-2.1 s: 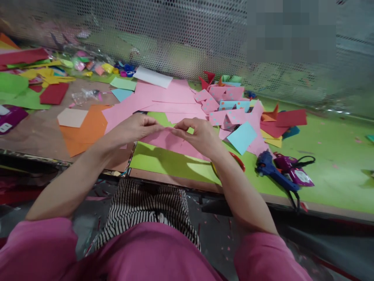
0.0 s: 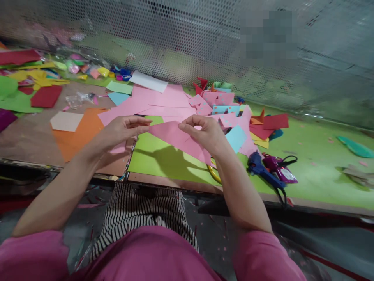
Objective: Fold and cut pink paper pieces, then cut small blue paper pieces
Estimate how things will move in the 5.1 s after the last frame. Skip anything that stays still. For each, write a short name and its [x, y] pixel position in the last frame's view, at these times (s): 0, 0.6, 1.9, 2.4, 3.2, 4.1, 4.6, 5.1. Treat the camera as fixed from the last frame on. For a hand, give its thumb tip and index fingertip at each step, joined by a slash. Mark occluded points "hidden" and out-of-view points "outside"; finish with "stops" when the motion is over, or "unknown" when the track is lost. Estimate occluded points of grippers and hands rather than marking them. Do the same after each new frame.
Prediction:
folded pink paper with center slit: [176, 135] [169, 139] [164, 150] [164, 151] [167, 145] [165, 147] stops
left hand: [152, 128]/[152, 125] [156, 133]/[152, 136] [156, 154]/[152, 149] [159, 158]/[156, 148] [157, 149]/[155, 149] [159, 149]/[161, 150] unknown
right hand: [178, 125]/[181, 131] [168, 127]/[171, 131] [173, 155]/[173, 151] [170, 157]/[176, 154] [172, 151]/[172, 153] [171, 151]/[168, 151] [163, 159]/[167, 151] [163, 158]/[167, 144]

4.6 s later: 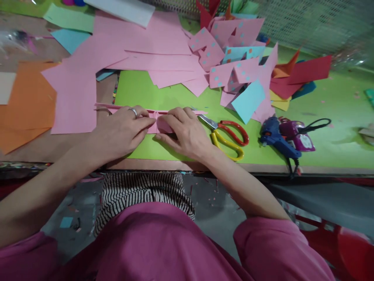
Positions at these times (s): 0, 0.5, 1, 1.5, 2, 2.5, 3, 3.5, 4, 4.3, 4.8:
right hand: [154, 136]/[159, 124] [154, 135]/[159, 113] [162, 134]/[159, 123] [193, 138]/[190, 129] [171, 148]/[174, 133] [160, 136]/[159, 129] [178, 133]/[183, 137] [180, 135]/[187, 151] [160, 124]/[154, 124] [162, 123]/[156, 120] [163, 124]/[153, 121]

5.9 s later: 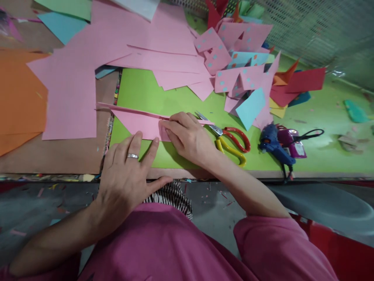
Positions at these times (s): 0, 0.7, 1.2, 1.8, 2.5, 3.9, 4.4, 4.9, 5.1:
folded pink paper with center slit: [158, 126] [157, 124] [156, 124] [160, 94] [181, 102] [159, 142] [163, 143] [166, 140] [167, 140]
left hand: [169, 173]/[155, 138] [170, 172]/[152, 138] [154, 164]/[133, 132] [135, 124]/[128, 109] [179, 100]/[155, 94] [157, 162]/[154, 150] unknown
right hand: [169, 129]/[159, 125] [160, 142]/[154, 135] [157, 141]/[153, 135] [182, 94]/[175, 104] unknown

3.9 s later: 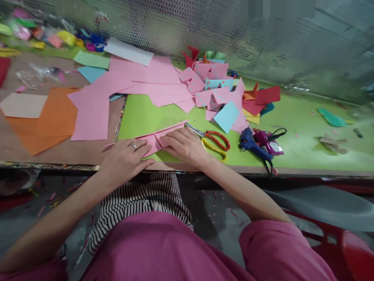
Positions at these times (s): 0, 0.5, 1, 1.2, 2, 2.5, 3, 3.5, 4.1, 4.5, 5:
folded pink paper with center slit: [154, 142] [158, 144] [159, 140] [161, 140] [161, 140] [161, 141] [164, 137] [162, 138] [160, 139] [151, 138] [153, 147]
right hand: [162, 146]/[162, 141] [165, 148]/[163, 147] [168, 143]/[168, 145] [168, 143]/[169, 146] [167, 141]/[169, 144] [169, 140]/[171, 144] [169, 140]/[170, 142] [177, 148]/[166, 145] [174, 154]/[167, 147] [175, 149]/[166, 140] [162, 152]/[157, 145]

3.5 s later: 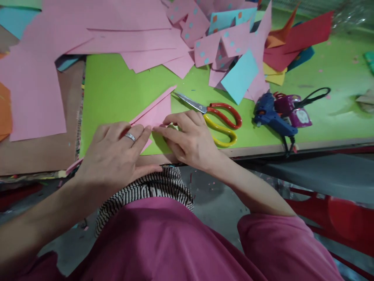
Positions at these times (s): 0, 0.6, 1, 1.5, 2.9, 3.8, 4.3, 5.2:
folded pink paper with center slit: [146, 122] [145, 123] [129, 124] [134, 136] [130, 134] [131, 129] [131, 128] [125, 128]
left hand: [162, 165]/[151, 128] [167, 163]/[154, 129] [121, 149]/[136, 142] [124, 155]/[127, 147] [118, 146]/[118, 141] [111, 132]/[109, 141] [110, 134]/[105, 140] [114, 132]/[116, 129]
right hand: [168, 133]/[154, 130] [165, 141]/[156, 132] [166, 135]/[153, 124] [146, 143]/[139, 133] [130, 135]/[129, 136] [142, 130]/[132, 129] [142, 130]/[136, 133] [126, 131]/[128, 131]

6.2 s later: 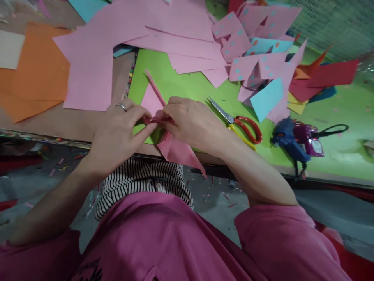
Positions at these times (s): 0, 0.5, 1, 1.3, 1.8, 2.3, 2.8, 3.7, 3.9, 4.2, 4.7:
folded pink paper with center slit: [159, 119] [158, 119] [158, 119] [158, 119] [158, 123] [162, 122] [162, 121] [159, 118] [166, 120] [166, 130] [171, 127]
left hand: [155, 122]/[149, 124] [151, 123]/[149, 129] [148, 119]/[143, 118] [144, 127]/[153, 120] [142, 135]/[153, 119] [141, 135]/[156, 121] [141, 136]/[157, 123] [135, 131]/[152, 124] [144, 133]/[151, 126] [155, 155]/[155, 140] [147, 103]/[143, 109]
right hand: [163, 117]/[162, 121] [163, 121]/[163, 123] [159, 117]/[162, 121] [164, 118]/[161, 121] [170, 126]/[156, 127] [172, 125]/[157, 124] [171, 123]/[157, 123] [172, 121]/[156, 123] [179, 135]/[166, 122] [178, 147]/[173, 135] [192, 94]/[218, 115]

